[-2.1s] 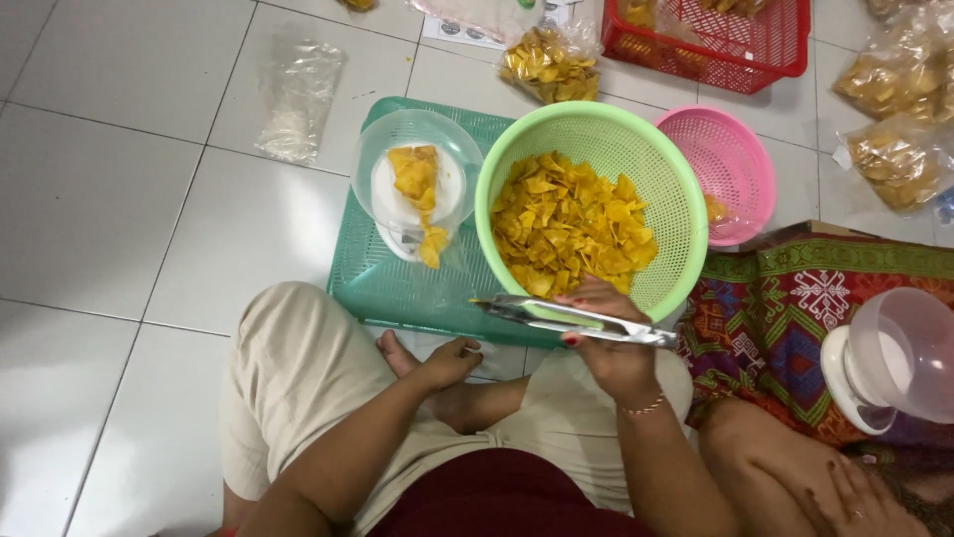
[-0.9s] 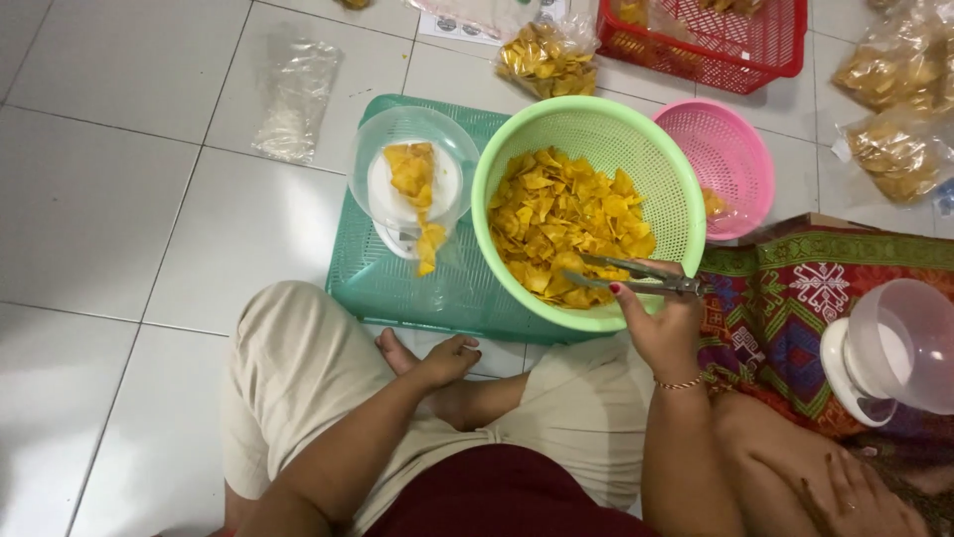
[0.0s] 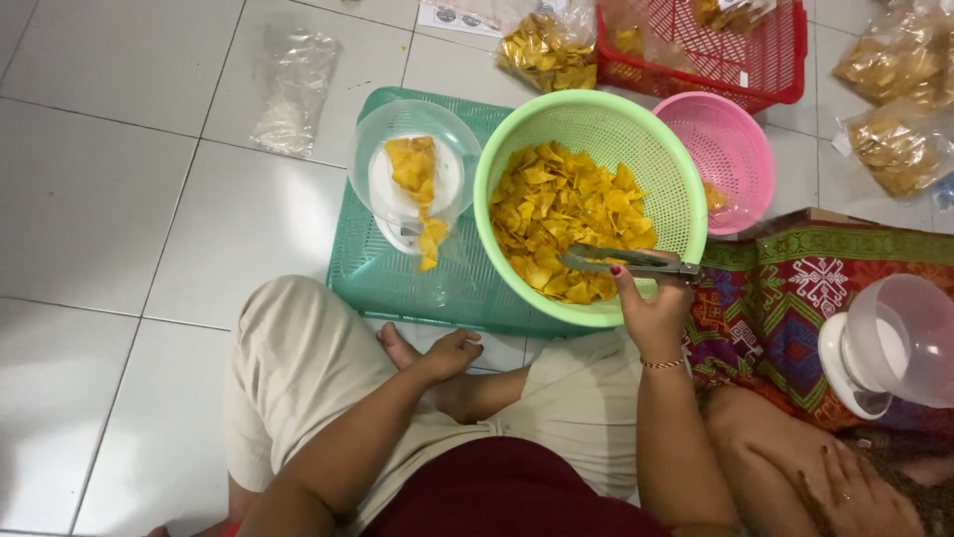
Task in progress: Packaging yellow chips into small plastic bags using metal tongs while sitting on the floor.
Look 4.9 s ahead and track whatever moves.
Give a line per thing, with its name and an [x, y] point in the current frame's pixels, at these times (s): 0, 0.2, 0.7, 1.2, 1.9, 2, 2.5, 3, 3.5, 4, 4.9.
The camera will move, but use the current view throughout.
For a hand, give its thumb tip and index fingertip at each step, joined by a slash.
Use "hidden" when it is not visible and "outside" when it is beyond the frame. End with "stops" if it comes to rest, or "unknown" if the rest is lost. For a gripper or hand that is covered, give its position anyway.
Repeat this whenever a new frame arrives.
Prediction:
metal tongs: [634, 264] [618, 265] [615, 268] [598, 311] [530, 332] [515, 324] [589, 190] [861, 293] outside [779, 216] [662, 295]
small plastic bag filled with chips: [419, 192] [419, 192] [419, 192] [419, 192] [419, 192] [419, 192] [478, 141] [713, 202] [861, 236] [715, 181] [704, 183]
left hand: [478, 350]/[476, 343] [480, 350]/[477, 343] [479, 350]/[477, 343] [480, 350]/[478, 343] [481, 347]/[476, 347] [483, 346]/[476, 342] [483, 340]/[483, 334] [514, 272]/[533, 258] [555, 295]/[572, 282] [552, 294]/[572, 283] [568, 301]/[569, 280]
right hand: [613, 267]/[635, 259] [596, 274]/[619, 258] [599, 276]/[612, 268] [578, 324]/[598, 300] [493, 364]/[538, 305] [487, 351]/[520, 299] [556, 189]/[587, 177] [815, 280]/[862, 279] outside [765, 213]/[785, 207] [655, 316]/[664, 319]

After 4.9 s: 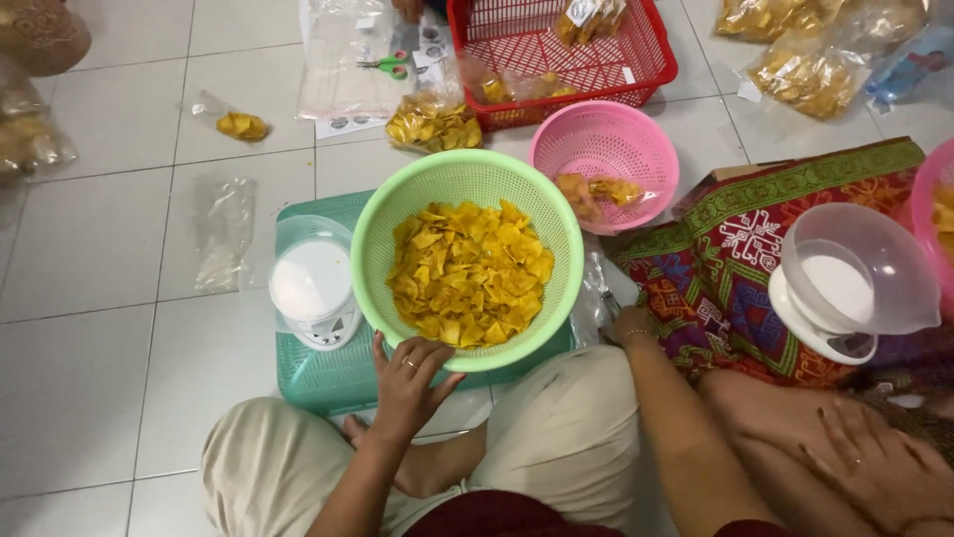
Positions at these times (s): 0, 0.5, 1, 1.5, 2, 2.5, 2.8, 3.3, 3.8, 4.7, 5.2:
metal tongs: [611, 306] [618, 299] [663, 319] [613, 369] [566, 374] [602, 376] [566, 395] [541, 410] [580, 390] [570, 423] [556, 490]
small clear plastic bag: [592, 295] [592, 295] [618, 300] [589, 313] [418, 306] [493, 368] [500, 413] [482, 417] [514, 401] [524, 439] [346, 488]
left hand: [461, 368]/[450, 350] [461, 384]/[447, 364] [567, 442]/[571, 403] [536, 367]/[543, 355] [414, 343]/[420, 327] [449, 378]/[460, 374] [468, 397]/[476, 388] [451, 379]/[471, 379] [496, 419]/[489, 425] [520, 474]/[523, 470] [501, 519]/[507, 516]
right hand: [611, 328]/[624, 328] [632, 313]/[630, 313] [650, 328]/[651, 312] [580, 388]/[575, 363] [529, 389]/[531, 370] [570, 380]/[570, 349] [531, 404]/[532, 400] [516, 437]/[512, 422] [544, 427]/[538, 393] [533, 447]/[534, 440] [541, 527]/[533, 521]

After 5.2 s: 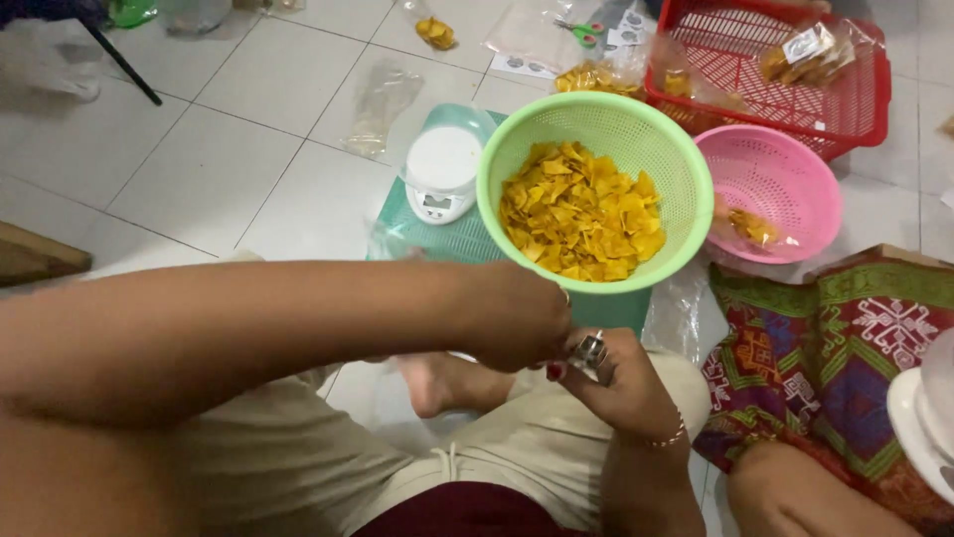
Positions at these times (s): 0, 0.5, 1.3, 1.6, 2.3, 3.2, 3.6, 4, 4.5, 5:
metal tongs: [589, 354] [587, 337] [538, 284] [432, 270] [505, 249] [482, 288] [513, 273] [506, 273] [499, 268] [581, 245]
small clear plastic bag: [410, 254] [482, 195] [455, 244] [370, 233] [472, 241] [454, 261] [449, 255] [481, 225] [505, 214] [463, 119]
left hand: [525, 351]/[529, 358] [523, 348]/[520, 325] [384, 228]/[385, 202] [394, 307]/[384, 285] [471, 284]/[453, 278] [451, 301]/[439, 296] [439, 282]/[425, 276] [486, 303]/[485, 293] [495, 214]/[507, 188] [492, 199]/[503, 121]
right hand: [557, 378]/[552, 369] [546, 342]/[556, 367] [497, 296]/[515, 304] [400, 286]/[432, 284] [472, 264]/[482, 273] [458, 316]/[470, 313] [479, 284]/[489, 290] [490, 284]/[493, 259] [492, 254]/[503, 233] [550, 248]/[553, 238]

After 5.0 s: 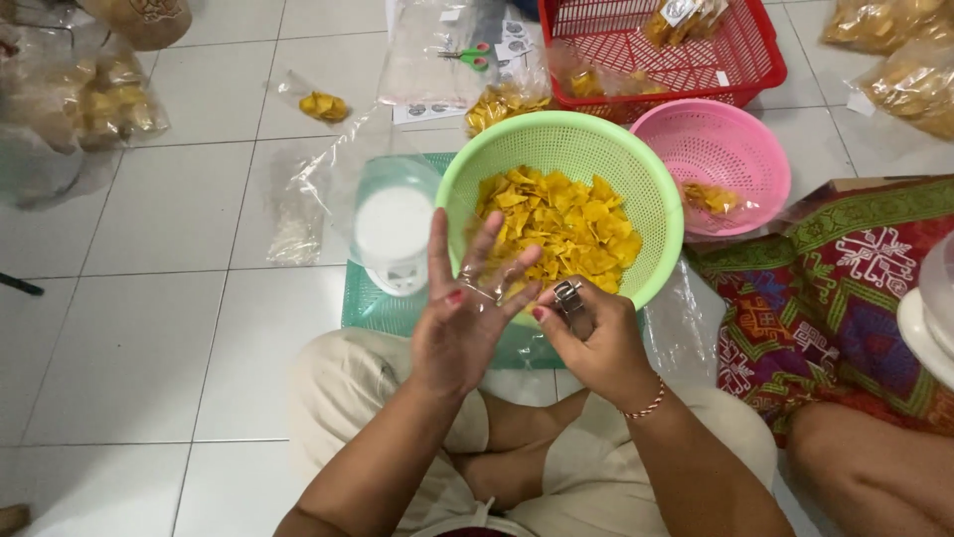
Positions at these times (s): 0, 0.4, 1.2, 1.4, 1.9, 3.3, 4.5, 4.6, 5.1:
metal tongs: [571, 303] [618, 325] [551, 365] [536, 368] [635, 252] [579, 265] [612, 241] [623, 239] [707, 258]
small clear plastic bag: [395, 224] [315, 220] [464, 303] [434, 302] [390, 276] [406, 282] [409, 284] [412, 282] [457, 214]
left hand: [463, 300]/[437, 208] [435, 290]/[380, 209] [471, 311]/[462, 237] [460, 304]/[433, 236] [392, 281]/[411, 272] [404, 289]/[423, 282] [405, 290]/[425, 271] [408, 288]/[427, 271] [465, 215]/[481, 215]
right hand: [541, 318]/[539, 306] [577, 316]/[562, 289] [563, 361]/[493, 290] [542, 335]/[476, 293] [679, 232]/[658, 213] [555, 285]/[582, 235] [584, 258]/[604, 237] [594, 252]/[614, 234] [694, 270]/[715, 242]

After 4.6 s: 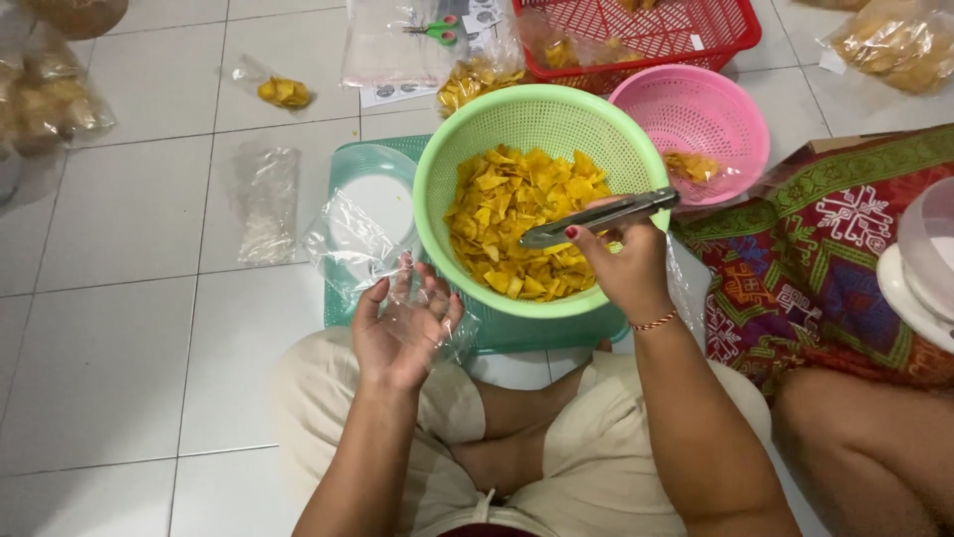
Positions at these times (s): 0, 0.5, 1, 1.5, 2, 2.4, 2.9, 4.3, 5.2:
metal tongs: [599, 218] [684, 234] [627, 265] [580, 278] [600, 284] [587, 292] [585, 294] [575, 244] [584, 224]
small clear plastic bag: [385, 276] [428, 201] [448, 191] [474, 195] [420, 198] [463, 219] [440, 235] [395, 260] [394, 270]
left hand: [381, 282]/[400, 264] [436, 202]/[452, 201] [453, 193]/[470, 190] [487, 212]/[509, 200] [433, 209]/[453, 196] [470, 239]/[499, 230] [434, 242]/[451, 220] [401, 262]/[411, 238] [393, 267]/[405, 243]
right hand: [571, 233]/[591, 214] [672, 247]/[692, 217] [575, 283]/[614, 248] [542, 280]/[562, 262] [557, 304]/[590, 264] [544, 295]/[569, 276] [545, 302]/[565, 280] [550, 260]/[562, 244] [557, 247]/[566, 222]

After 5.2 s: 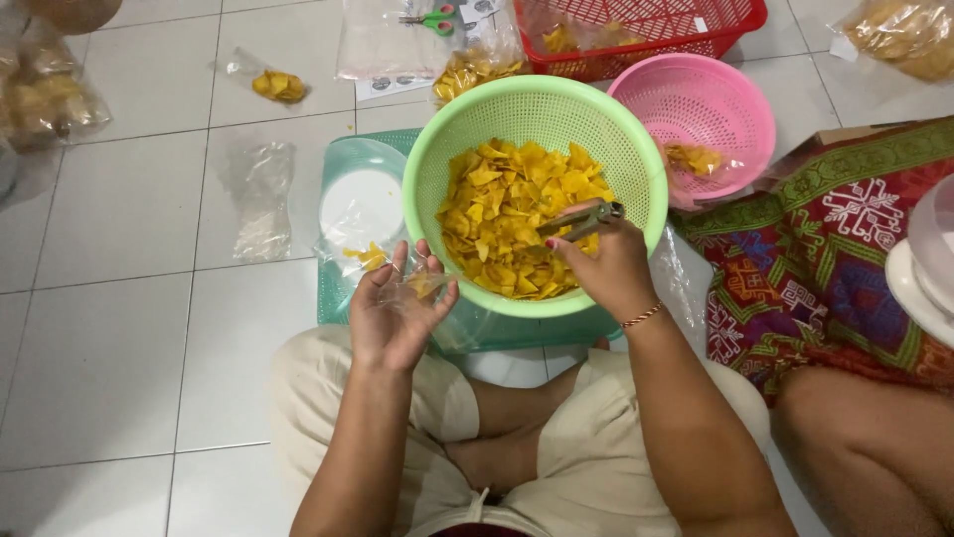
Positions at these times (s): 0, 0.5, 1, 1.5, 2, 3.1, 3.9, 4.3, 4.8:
metal tongs: [581, 222] [573, 235] [583, 224] [571, 228] [633, 233] [597, 215] [553, 244] [598, 216] [563, 233]
left hand: [386, 267]/[399, 242] [385, 268]/[398, 243] [387, 269]/[402, 245] [390, 271]/[405, 248] [391, 269]/[401, 247] [398, 272]/[412, 244] stops
right hand: [554, 245]/[563, 220] [549, 255]/[563, 223] [556, 241]/[573, 214] [551, 246]/[566, 230] [609, 247]/[624, 222] [572, 227]/[610, 209] [526, 263]/[554, 224] [566, 232]/[582, 218] [539, 248]/[567, 220]

